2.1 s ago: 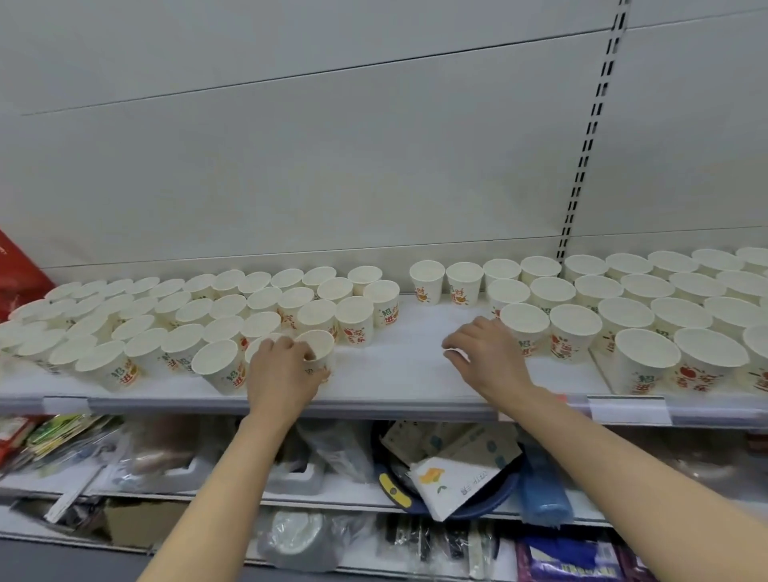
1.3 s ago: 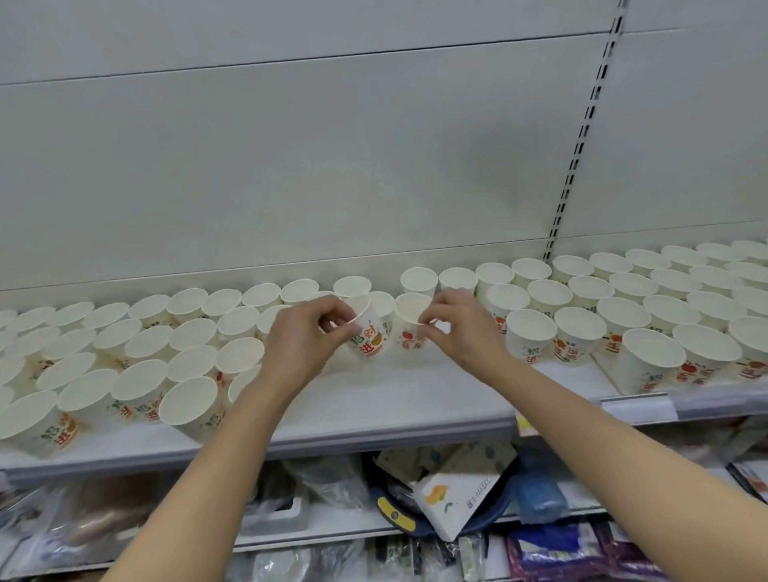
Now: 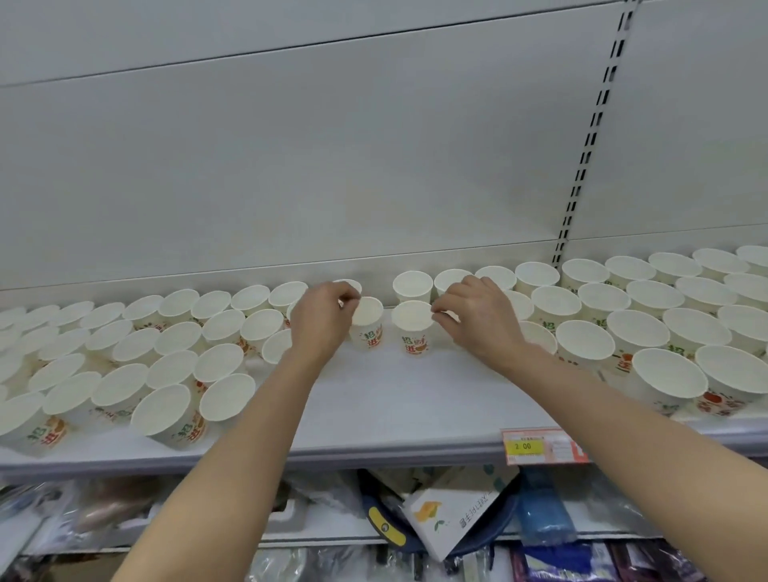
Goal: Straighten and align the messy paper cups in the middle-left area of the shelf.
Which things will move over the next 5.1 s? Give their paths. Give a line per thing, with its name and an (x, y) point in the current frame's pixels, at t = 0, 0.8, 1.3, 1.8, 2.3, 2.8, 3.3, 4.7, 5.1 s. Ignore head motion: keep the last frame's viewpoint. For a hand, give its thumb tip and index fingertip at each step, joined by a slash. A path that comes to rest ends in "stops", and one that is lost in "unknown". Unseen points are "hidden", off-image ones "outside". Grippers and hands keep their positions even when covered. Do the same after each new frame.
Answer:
white printed paper cup: (413, 326) (413, 326) (413, 326) (413, 326) (413, 326) (413, 326) (413, 326) (477, 351) (480, 355)
white printed paper cup: (366, 323) (363, 316) (443, 375) (630, 410) (620, 401) (620, 395) (613, 397) (610, 391) (610, 391)
white printed paper cup: (347, 293) (338, 279) (390, 325) (524, 384) (539, 392) (540, 388) (537, 387) hidden hidden
white printed paper cup: (278, 349) (278, 349) (278, 349) (278, 349) (278, 349) (278, 349) (278, 349) (297, 358) (371, 377)
left hand: (359, 302)/(364, 301) (322, 272)/(318, 278) (375, 316)/(372, 326) (532, 393)/(511, 393) (555, 407)/(536, 389) (562, 397)/(551, 397) (557, 392)/(546, 391) (290, 358)/(286, 355) (360, 373)/(352, 373)
right hand: (439, 316)/(443, 314) (377, 319)/(378, 316) (458, 359)/(458, 351) (622, 396)/(626, 391) (617, 398)/(622, 397) (618, 395)/(623, 394) (613, 401)/(616, 398) (480, 362)/(481, 356) (486, 360)/(485, 352)

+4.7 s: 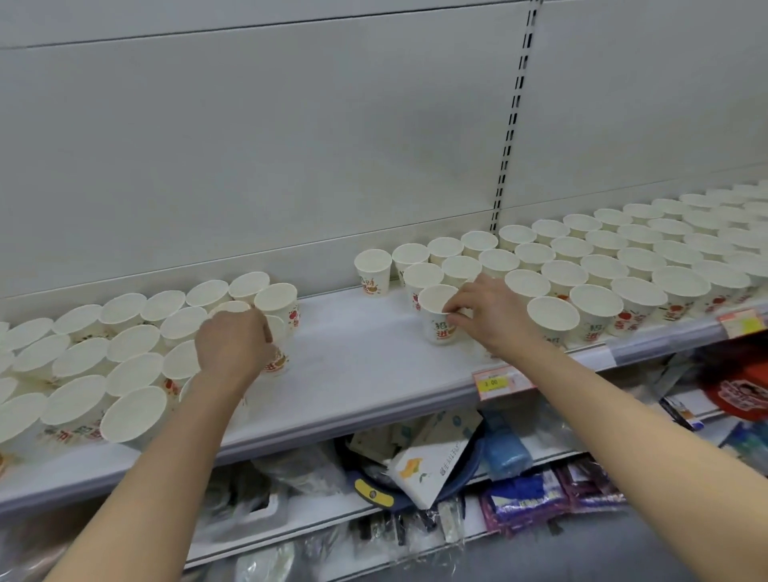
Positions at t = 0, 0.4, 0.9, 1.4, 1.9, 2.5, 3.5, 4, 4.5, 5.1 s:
white printed paper cup: (272, 343) (353, 346) (397, 378) (380, 303) (380, 293) (382, 296) stops
white printed paper cup: (280, 306) (280, 306) (280, 306) (283, 308) (313, 300) (330, 289) stops
white printed paper cup: (250, 289) (250, 289) (250, 289) (250, 289) (250, 289) (250, 289) (249, 290) (287, 273) (399, 333) (401, 324)
white printed paper cup: (208, 298) (208, 298) (208, 298) (208, 298) (208, 298) (208, 298) (218, 295) (245, 266) (340, 321) (388, 370)
left hand: (266, 343)/(261, 341) (343, 343)/(337, 343) (381, 360)/(378, 354) (282, 315)/(272, 302) (302, 294)/(305, 295) (321, 284)/(324, 277) (209, 297)/(213, 298) (232, 262)/(234, 263) (329, 318)/(331, 321) (378, 365)/(379, 359)
right hand: (447, 318)/(447, 313) (452, 316)/(449, 310) (402, 345)/(399, 338) (395, 297)/(392, 295) (404, 307)/(400, 300) (395, 299)/(396, 298) (267, 304)/(263, 297) (302, 270)/(300, 265) (413, 335)/(413, 333) (372, 382)/(382, 321)

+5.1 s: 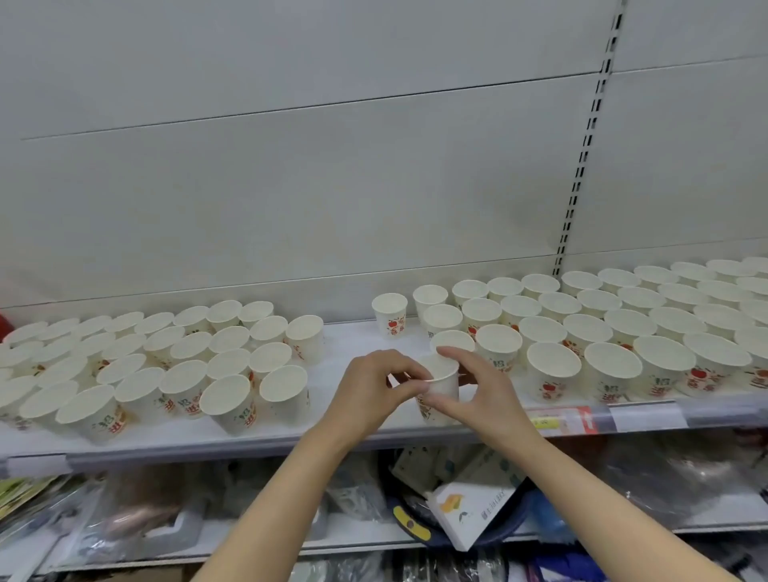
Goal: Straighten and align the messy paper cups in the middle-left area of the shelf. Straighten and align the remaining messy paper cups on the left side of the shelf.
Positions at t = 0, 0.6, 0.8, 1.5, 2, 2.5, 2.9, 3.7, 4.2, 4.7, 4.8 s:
white printed paper cup: (438, 388) (497, 386) (486, 381) (505, 382) (503, 383) hidden hidden hidden (513, 381) stops
white printed paper cup: (287, 394) (345, 386) (394, 380) (417, 371) (443, 386) (462, 387) (454, 381) (462, 380) (463, 373) stops
white printed paper cup: (271, 361) (271, 361) (271, 361) (271, 361) (271, 361) (271, 361) (271, 361) (271, 361) (280, 361) (290, 351) (292, 338)
white printed paper cup: (306, 338) (306, 338) (306, 338) (306, 338) (306, 338) (306, 338) (306, 338) (306, 338) (306, 338) (307, 324) (324, 319)
left hand: (430, 381)/(431, 376) (344, 380)/(337, 380) (389, 372)/(386, 367) (417, 366)/(416, 358) (439, 381)/(435, 375) (450, 391)/(448, 375) (446, 382)/(445, 375) (450, 378)/(447, 361) (275, 369)/(274, 364) (279, 349)/(279, 349) (284, 340)/(287, 339)
right hand: (423, 396)/(437, 343) (486, 396)/(515, 350) (478, 395)/(505, 346) (513, 384)/(505, 372) (477, 369)/(475, 353) (466, 383)/(464, 378) (467, 382)/(463, 380) (461, 377)/(459, 370) (359, 350)/(360, 348) (326, 343)/(324, 336) (344, 336)/(341, 330)

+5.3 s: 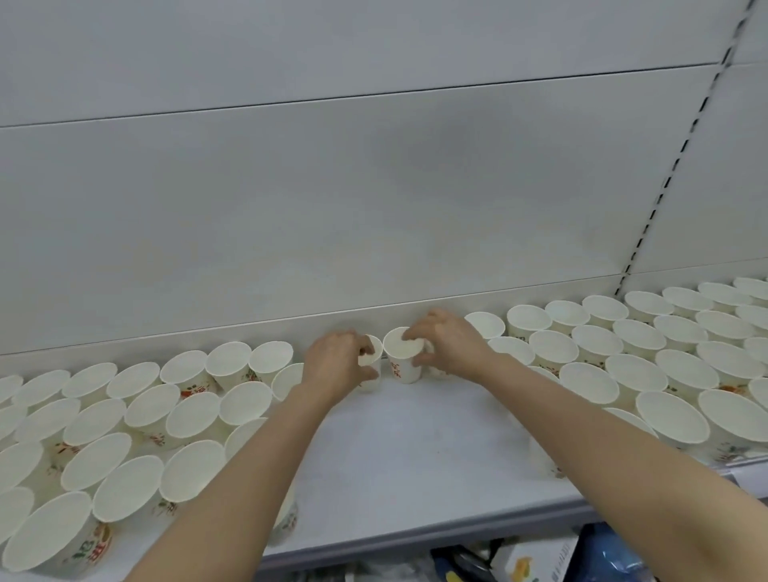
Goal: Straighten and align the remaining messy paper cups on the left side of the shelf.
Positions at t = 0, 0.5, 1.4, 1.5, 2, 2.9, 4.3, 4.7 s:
white printed paper cup: (367, 361) (409, 350) (367, 360) (368, 358) stops
white printed paper cup: (404, 354) (448, 349) (404, 351) (405, 350) stops
white printed paper cup: (296, 387) (296, 387) (296, 387) (296, 387) (296, 387) (422, 390) (464, 378) (467, 373)
white printed paper cup: (289, 383) (289, 383) hidden hidden hidden (342, 389) (423, 381) (420, 379)
left hand: (373, 366)/(371, 351) (407, 355)/(409, 343) (358, 362)/(363, 356) (363, 361)/(367, 354) (266, 387)/(259, 392) (340, 373)/(341, 372) (424, 386)/(426, 378) (359, 441)/(354, 422)
right hand: (416, 356)/(408, 339) (458, 344)/(455, 345) (415, 347)/(411, 352) (416, 347)/(413, 350) (339, 389)/(331, 378) (425, 401)/(422, 395) (481, 388)/(479, 387) (429, 426)/(428, 416)

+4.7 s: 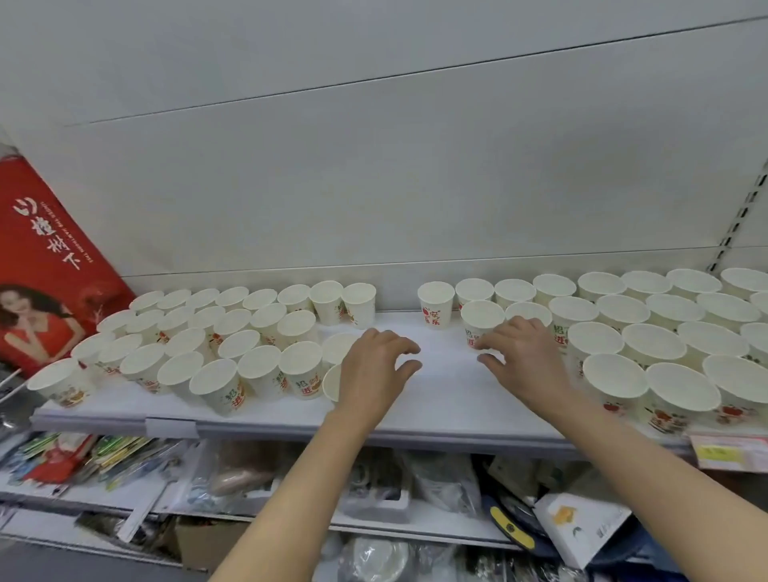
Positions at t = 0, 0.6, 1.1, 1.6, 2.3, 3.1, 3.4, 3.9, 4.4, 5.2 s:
white printed paper cup: (335, 386) (301, 386) (325, 373) (440, 376) (480, 367) (493, 352) stops
white printed paper cup: (340, 352) (340, 352) (386, 365) (507, 368) (537, 364) (544, 355) stops
white printed paper cup: (304, 368) (304, 368) (304, 368) (304, 368) (304, 368) (304, 368) (304, 368) (311, 370) (397, 331) (445, 323)
white printed paper cup: (262, 371) (262, 371) (262, 371) (262, 371) (262, 371) (262, 371) (262, 371) (274, 359) (327, 338) (401, 339)
left hand: (423, 353)/(420, 340) (294, 396)/(292, 394) (304, 370)/(303, 369) (438, 384)/(433, 367) (489, 368)/(485, 355) (487, 368)/(485, 349) (367, 373)/(365, 359) (273, 362)/(270, 360) (324, 338)/(321, 339) (393, 338)/(390, 335)
right hand: (485, 358)/(484, 348) (354, 369)/(351, 347) (379, 359)/(382, 357) (494, 377)/(504, 360) (546, 376)/(543, 359) (539, 365)/(541, 351) (465, 383)/(468, 373) (319, 378)/(316, 357) (385, 343)/(388, 340) (427, 340)/(424, 316)

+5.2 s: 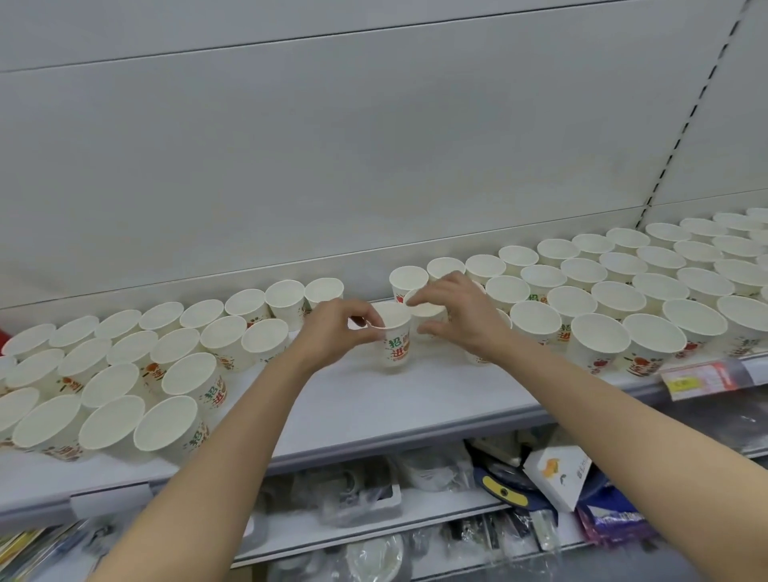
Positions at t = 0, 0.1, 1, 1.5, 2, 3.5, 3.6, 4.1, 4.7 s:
white printed paper cup: (392, 332) (404, 339) (518, 380) (544, 355) (534, 355) stops
white printed paper cup: (324, 294) (324, 294) (413, 344) (482, 365) (500, 372) (515, 374) (519, 369) (519, 369) hidden
left hand: (382, 333)/(379, 331) (394, 335)/(389, 331) (403, 346)/(406, 343) (489, 360)/(482, 363) (487, 391)/(489, 367) (522, 374)/(512, 362) (522, 374)/(511, 358) (297, 363)/(295, 357) (244, 349)/(244, 350)
right hand: (418, 329)/(412, 304) (418, 332)/(414, 317) (540, 388)/(539, 385) (578, 368)/(579, 366) (570, 380)/(570, 363) (563, 371)/(567, 357) (557, 362)/(561, 350) (435, 368)/(442, 365) (317, 316)/(306, 300)

